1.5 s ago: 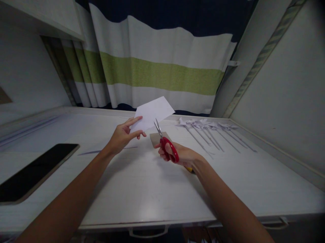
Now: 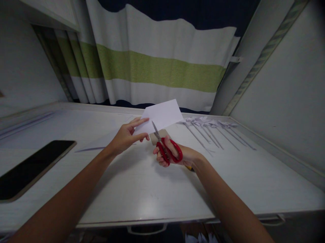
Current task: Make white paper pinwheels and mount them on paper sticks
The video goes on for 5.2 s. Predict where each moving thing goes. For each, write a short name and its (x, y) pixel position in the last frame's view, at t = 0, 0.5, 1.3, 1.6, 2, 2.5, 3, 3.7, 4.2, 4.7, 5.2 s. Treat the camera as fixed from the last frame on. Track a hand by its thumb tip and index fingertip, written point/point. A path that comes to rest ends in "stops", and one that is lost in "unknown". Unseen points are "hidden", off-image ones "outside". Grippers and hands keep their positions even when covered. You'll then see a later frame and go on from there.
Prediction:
folded white paper sheet: (155, 117) (155, 117) (154, 118) (154, 118) (154, 118) (154, 118) (154, 118) (154, 116) (146, 118) (148, 116) (152, 117)
left hand: (149, 135)/(151, 119) (148, 134)/(150, 119) (147, 132)/(151, 120) (146, 132)/(150, 119) (146, 132)/(150, 119) (147, 131)/(149, 119) (146, 131)/(149, 119) (146, 131)/(147, 119) (143, 127)/(141, 122) stops
right hand: (166, 134)/(154, 154) (164, 135)/(154, 153) (163, 136)/(155, 153) (162, 136)/(154, 154) (161, 138)/(155, 155) (161, 139)/(155, 155) (160, 139)/(156, 156) (158, 139)/(157, 156) (153, 145)/(156, 153) (152, 151)/(156, 153) (166, 142)/(156, 156)

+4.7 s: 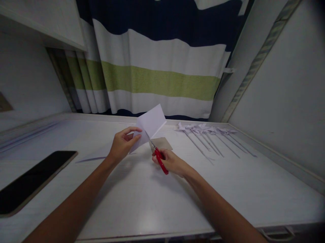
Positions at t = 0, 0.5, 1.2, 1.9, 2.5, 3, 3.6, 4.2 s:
red-handled scissors: (157, 152) (159, 153) (163, 156) (161, 153) stops
folded white paper sheet: (148, 126) (152, 126) (151, 134) (151, 142) (150, 146) (149, 146) (149, 147) (146, 149)
left hand: (143, 136)/(142, 131) (142, 138)/(142, 131) (144, 139)/(145, 135) (150, 142)/(149, 139) stops
right hand: (152, 160)/(156, 162) (165, 151)/(156, 166) (172, 147)/(160, 173) (168, 144)/(153, 165) (169, 144)/(153, 163) (165, 147)/(154, 164) (163, 148)/(155, 164) (160, 148)/(155, 164)

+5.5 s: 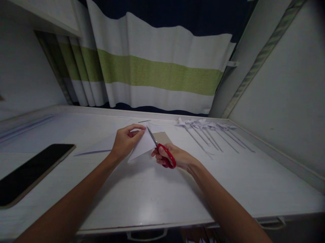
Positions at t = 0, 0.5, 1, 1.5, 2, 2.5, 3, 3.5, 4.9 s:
red-handled scissors: (158, 146) (159, 148) (160, 146) (160, 147) (160, 147) (160, 148) (172, 139) (181, 144) (173, 132)
folded white paper sheet: (144, 146) (145, 147) (147, 148) (147, 149) (147, 150) (147, 150) (147, 146) (150, 141) (160, 129)
left hand: (146, 132)/(146, 129) (148, 133)/(147, 131) (149, 134)/(149, 132) (150, 135)/(149, 133) (151, 136)/(150, 135) (151, 137)/(150, 135) (149, 135)/(148, 134) (148, 137)/(151, 126) (160, 143)/(156, 136)
right hand: (157, 146)/(152, 158) (162, 149)/(153, 159) (161, 147)/(154, 158) (164, 147)/(155, 159) (159, 147)/(160, 162) (158, 147)/(162, 165) (167, 139)/(171, 148) (183, 145)/(183, 144) (164, 138)/(169, 134)

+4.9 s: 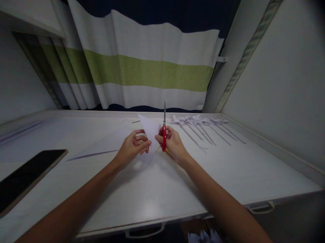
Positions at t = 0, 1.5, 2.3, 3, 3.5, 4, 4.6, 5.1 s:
red-handled scissors: (165, 130) (156, 136) (155, 141) (162, 135) (160, 135) (148, 149) stops
folded white paper sheet: (151, 128) (120, 120) (120, 120) (144, 130) (138, 128) (125, 122) stops
left hand: (152, 142)/(148, 135) (137, 131)/(137, 135) (137, 131)/(137, 136) (148, 140)/(136, 134) (147, 140)/(146, 128) (137, 131)/(130, 119) stops
right hand: (155, 136)/(160, 132) (151, 144)/(155, 141) (145, 152)/(151, 143) (152, 140)/(155, 142) (154, 134)/(154, 141) (144, 146)/(141, 160) (147, 143)/(144, 159) (149, 141)/(141, 159)

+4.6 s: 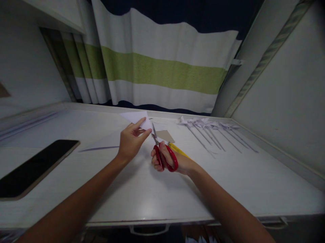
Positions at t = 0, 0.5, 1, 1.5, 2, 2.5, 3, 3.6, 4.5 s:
red-handled scissors: (159, 146) (159, 145) (159, 146) (158, 145) (158, 146) (158, 145) (159, 146) (159, 144) (165, 138)
left hand: (152, 130)/(145, 117) (152, 130)/(144, 117) (151, 129)/(144, 117) (151, 130)/(144, 117) (151, 129)/(144, 117) (151, 130)/(144, 117) (151, 130)/(144, 118) (146, 127)/(141, 118) (147, 127)/(141, 116)
right hand: (160, 142)/(155, 157) (162, 140)/(152, 156) (163, 139)/(155, 157) (163, 139)/(155, 157) (161, 141)/(154, 157) (161, 141)/(154, 158) (160, 141)/(154, 159) (155, 148)/(160, 159) (162, 144)/(164, 139)

